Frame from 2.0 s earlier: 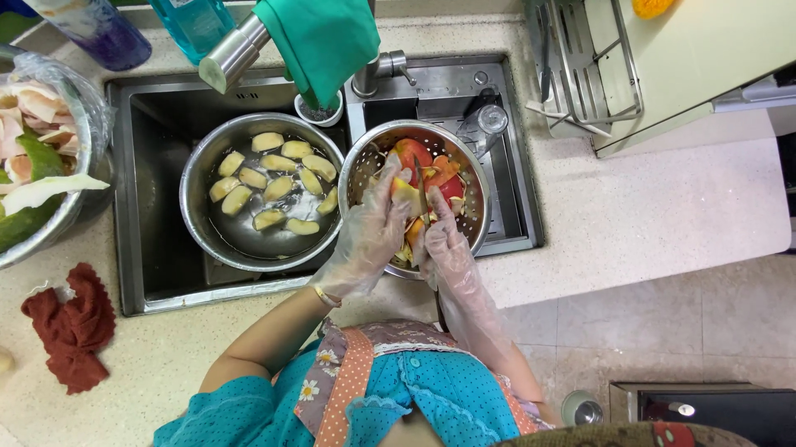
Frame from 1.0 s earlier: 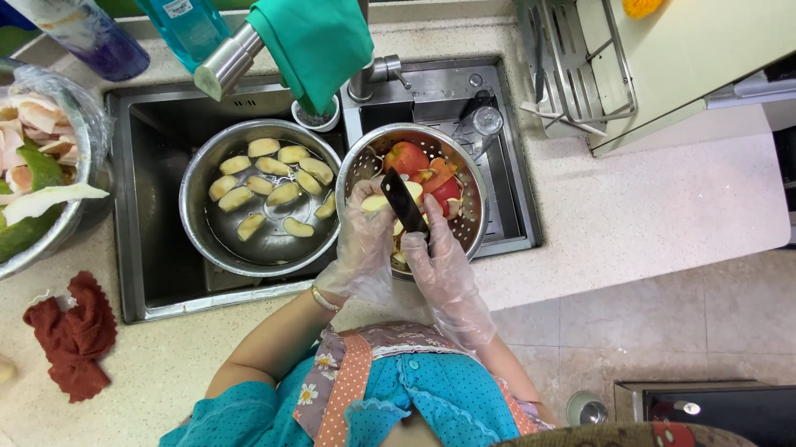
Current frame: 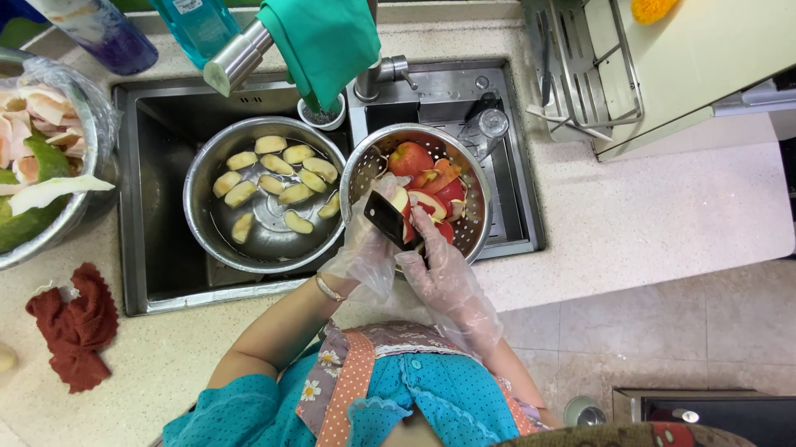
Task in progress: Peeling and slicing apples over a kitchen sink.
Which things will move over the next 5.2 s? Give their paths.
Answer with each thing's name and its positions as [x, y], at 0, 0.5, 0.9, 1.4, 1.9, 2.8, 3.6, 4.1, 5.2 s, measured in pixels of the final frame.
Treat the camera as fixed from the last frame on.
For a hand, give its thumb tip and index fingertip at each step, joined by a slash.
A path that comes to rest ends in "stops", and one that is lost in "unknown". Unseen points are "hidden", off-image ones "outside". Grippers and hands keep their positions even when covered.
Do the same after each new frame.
black kitchen knife: [393, 226] [402, 211] [392, 216] [406, 200] [428, 215] [384, 238] [403, 209] [417, 213] [467, 229]
apple wedge: [398, 206] [395, 219] [394, 202] [394, 210] [401, 222] [393, 209] [394, 231] [389, 223] [253, 232]
left hand: [382, 186]/[398, 179] [389, 187]/[404, 180] [389, 194]/[408, 193] [396, 200]/[404, 197] [396, 195]/[412, 204] [407, 203]/[404, 182] [385, 198]/[403, 194] [378, 188]/[405, 201] [430, 210]/[427, 205]
right hand: [403, 257]/[419, 211] [411, 251]/[414, 203] [402, 247]/[421, 203] [414, 236]/[423, 198] [445, 230]/[421, 212] [391, 265]/[414, 213] [415, 246]/[418, 212] [428, 220]/[415, 212] [474, 235]/[473, 210]

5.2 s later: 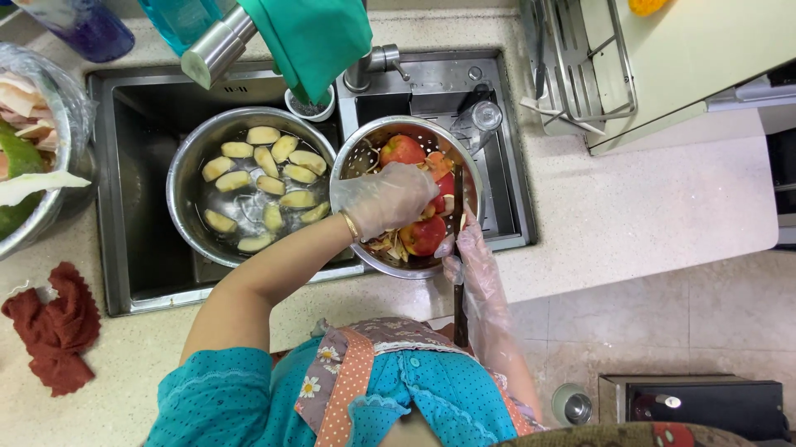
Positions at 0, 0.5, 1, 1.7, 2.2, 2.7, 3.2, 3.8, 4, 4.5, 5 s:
black kitchen knife: [458, 223] [421, 214] [396, 203] [427, 209] [432, 194] [420, 189] [407, 198] [391, 206] [397, 202] [384, 214] [393, 200]
apple wedge: [429, 194] [399, 189] [399, 190] [414, 201] [400, 187] [393, 194] [395, 194] [394, 199] [391, 216] [392, 196] [391, 191]
left hand: [420, 205]/[417, 200] [389, 176]/[403, 169] [402, 200]/[412, 192] [402, 212]/[413, 175] [405, 194]/[398, 182] [405, 199]/[394, 192] [394, 187]/[395, 175] [382, 169]/[393, 170] [383, 170]/[398, 172] [391, 187]/[408, 179] [395, 192]/[405, 193]
right hand: [464, 230]/[463, 204] [432, 242]/[425, 205] [411, 235]/[411, 206] [441, 204]/[421, 191] [429, 223]/[441, 188] [421, 224]/[427, 192] [419, 238]/[419, 204] [406, 241]/[409, 201] [412, 241]/[408, 196] [400, 248]/[413, 198] [403, 236]/[414, 185]

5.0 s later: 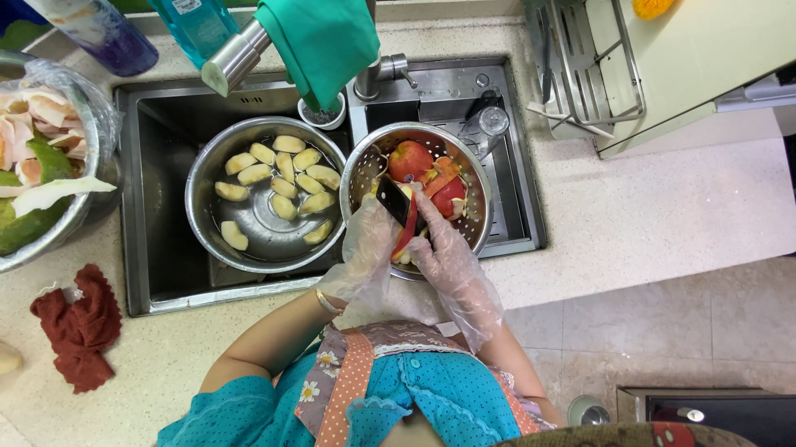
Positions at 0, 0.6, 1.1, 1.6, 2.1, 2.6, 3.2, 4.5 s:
black kitchen knife: [399, 206] [433, 216] [420, 220] [387, 223] [397, 211] [423, 213] [444, 222] [398, 212]
apple wedge: [398, 199] [403, 221] [385, 209] [395, 205] [392, 227] [352, 218] [243, 240] [243, 240]
thick apple piece: hidden hidden hidden hidden hidden [396, 206] [391, 202] [406, 193]
left hand: [402, 199]/[412, 199] [397, 199]/[413, 210] [382, 177]/[400, 176] [385, 187]/[399, 186] [391, 191]/[412, 195] [350, 192]/[369, 191] [380, 202]/[374, 198] [392, 171]/[403, 173]
right hand: [409, 241]/[420, 191] [449, 226]/[425, 212] [441, 248]/[427, 251] [397, 255]/[412, 212] [411, 247]/[414, 209] [434, 220]/[425, 205] [450, 231]/[451, 207] [417, 255]/[430, 209]

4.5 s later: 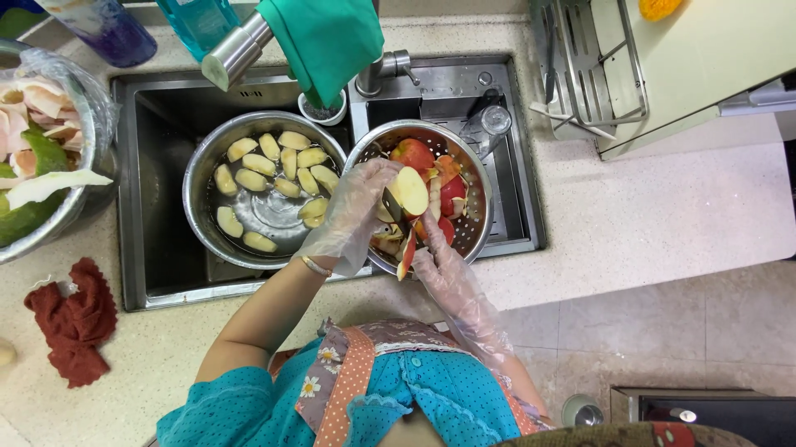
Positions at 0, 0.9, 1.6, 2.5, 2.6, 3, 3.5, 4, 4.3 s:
black kitchen knife: [397, 211] [409, 210] [404, 210] [412, 216] [411, 214] [411, 219] [388, 214] [419, 202] [425, 208]
thick apple piece: [405, 192] [392, 208] [387, 198] [399, 216] [393, 227] [375, 204] [388, 215] [406, 202] [388, 207]
red-skinned apple piece: hidden [417, 199] [428, 176] stops
red-skinned apple wedge: hidden hidden [403, 186] [420, 210] [420, 209] [443, 207] stops
left hand: [391, 170]/[403, 172] [390, 197]/[393, 184] [379, 170]/[393, 164] [396, 190]/[414, 192] [401, 202]/[417, 198] [377, 175]/[405, 188] [378, 174]/[412, 192] [409, 209]/[399, 171] [386, 194]/[382, 160]
right hand: [416, 254]/[429, 209] [409, 221]/[429, 181] [417, 247]/[420, 207] [416, 221]/[415, 202] [421, 223]/[411, 224] [422, 239]/[418, 208] [402, 248]/[405, 209] [427, 226]/[423, 202] [437, 218]/[420, 207]

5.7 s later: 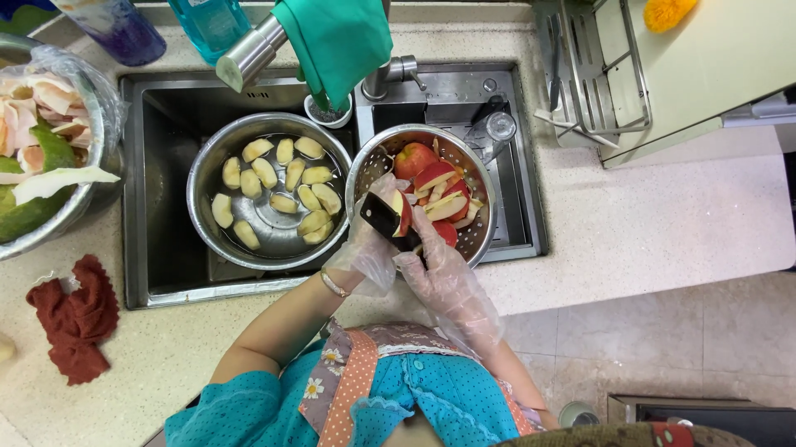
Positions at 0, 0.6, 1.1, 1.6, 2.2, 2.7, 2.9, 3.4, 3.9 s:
black kitchen knife: [391, 223] [400, 211] [394, 212] [397, 205] [412, 198] [419, 206] [420, 205] [393, 225] [385, 224]
thick apple piece: [399, 211] [398, 222] [401, 200] [398, 200] [401, 213] [401, 221] [400, 229] [395, 194] [396, 201]
left hand: [387, 182]/[400, 183] [395, 185]/[406, 186] [401, 193]/[413, 189] [399, 198]/[407, 185] [399, 196]/[407, 190] [404, 203]/[409, 202] [403, 204]/[416, 209] [380, 170]/[404, 175] [379, 181]/[393, 176]
right hand: [400, 257]/[416, 212] [408, 245]/[412, 208] [405, 245]/[422, 203] [403, 239]/[419, 206] [418, 234]/[419, 198] [434, 224]/[418, 212] [438, 217]/[417, 224] [400, 253]/[419, 206] [391, 258]/[411, 214]

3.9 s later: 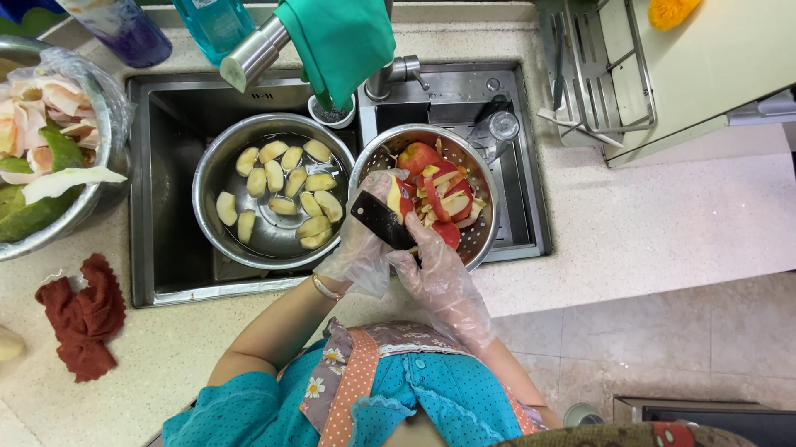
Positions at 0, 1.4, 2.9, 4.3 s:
black kitchen knife: [387, 223] [417, 201] [433, 210] [443, 213]
thick apple piece: [398, 200] [394, 203] [390, 207] [324, 194]
left hand: [381, 180]/[394, 175] [384, 174]/[408, 184] [382, 168]/[411, 187] [314, 151]/[332, 166]
right hand: [392, 257]/[412, 213] [424, 233]/[433, 198] [451, 212]/[428, 223] [457, 222]/[448, 204]

